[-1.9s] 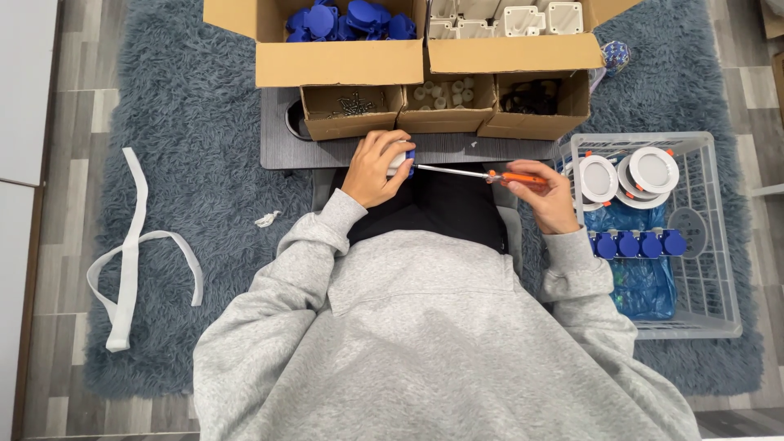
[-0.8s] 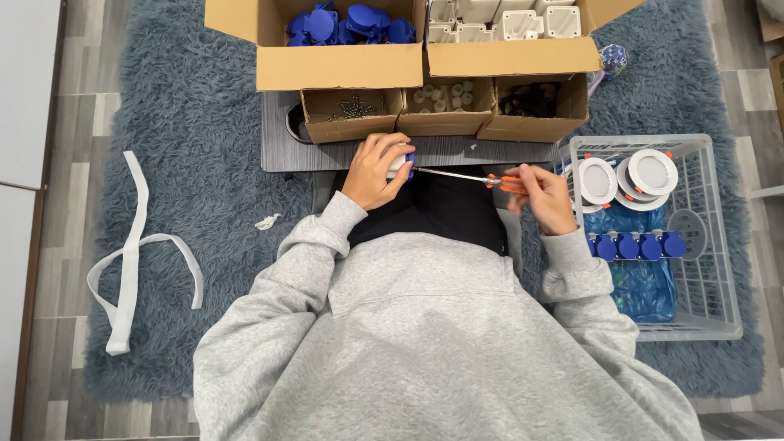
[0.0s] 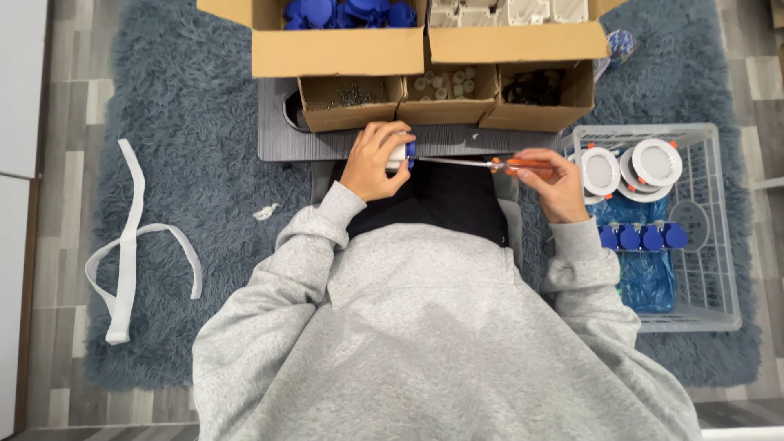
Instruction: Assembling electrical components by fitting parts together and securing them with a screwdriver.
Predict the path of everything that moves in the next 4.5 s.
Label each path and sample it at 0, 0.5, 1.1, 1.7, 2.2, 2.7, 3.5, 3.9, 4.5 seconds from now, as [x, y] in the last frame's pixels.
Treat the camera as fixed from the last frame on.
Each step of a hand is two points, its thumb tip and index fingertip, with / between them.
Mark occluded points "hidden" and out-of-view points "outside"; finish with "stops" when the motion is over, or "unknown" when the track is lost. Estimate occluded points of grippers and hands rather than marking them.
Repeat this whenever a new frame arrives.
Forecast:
orange-handled screwdriver: [489, 164] [487, 163] [488, 168] [489, 167] [490, 166] [494, 163] [503, 153] stops
left hand: [409, 161]/[414, 139] [407, 162]/[413, 138] [408, 161]/[417, 136] [409, 161]/[420, 137] [410, 162]/[421, 137] [414, 155]/[423, 135] [354, 87]/[354, 77] [409, 162]/[405, 119] [411, 165]/[418, 139]
right hand: [513, 172]/[518, 157] [513, 168]/[516, 152] [515, 176]/[513, 163] [519, 163]/[513, 161] [510, 178]/[516, 154] [531, 160]/[523, 155] [545, 161]/[537, 150] [547, 155]/[542, 142] [557, 151]/[553, 146]

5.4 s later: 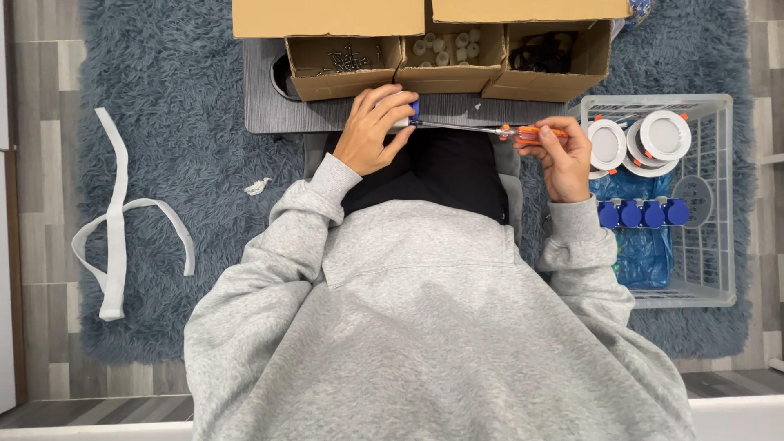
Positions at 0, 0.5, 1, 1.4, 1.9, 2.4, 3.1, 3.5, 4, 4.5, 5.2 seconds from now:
right hand: [548, 128]/[543, 122] [525, 136]/[525, 127] [535, 122]/[517, 130] [515, 142]/[522, 128] [517, 140]/[523, 125] [523, 134]/[520, 128] [517, 144]/[520, 129] [522, 141]/[517, 134] [530, 125]/[519, 124] [519, 138]/[518, 125] [528, 133]/[522, 127]

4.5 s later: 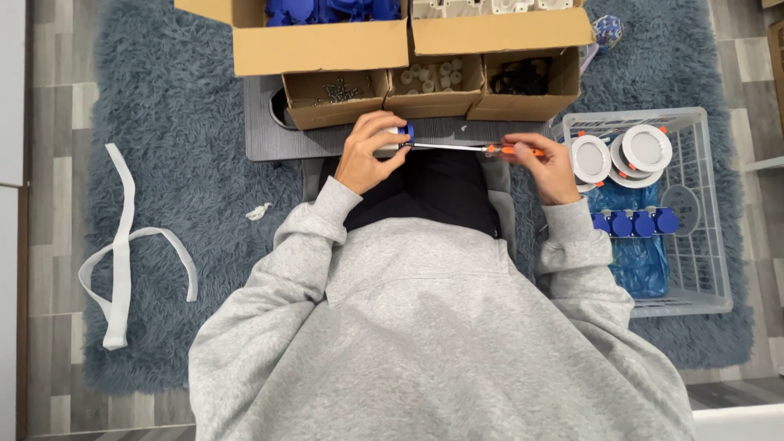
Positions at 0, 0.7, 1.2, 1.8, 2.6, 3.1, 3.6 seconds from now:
orange-handled screwdriver: [483, 148] [485, 149] [486, 153] [488, 154] [497, 152] [501, 141] [499, 148]
left hand: [406, 145]/[410, 136] [406, 144]/[413, 135] [407, 147]/[414, 141] [409, 147]/[416, 141] [385, 110]/[393, 106] [404, 149]/[399, 113] [404, 159]/[409, 125]
right hand: [510, 151]/[508, 138] [517, 146]/[512, 141] [512, 156]/[514, 145] [525, 150]/[519, 147] [541, 155]/[534, 149] [542, 151]/[541, 137] [550, 151]/[545, 144]

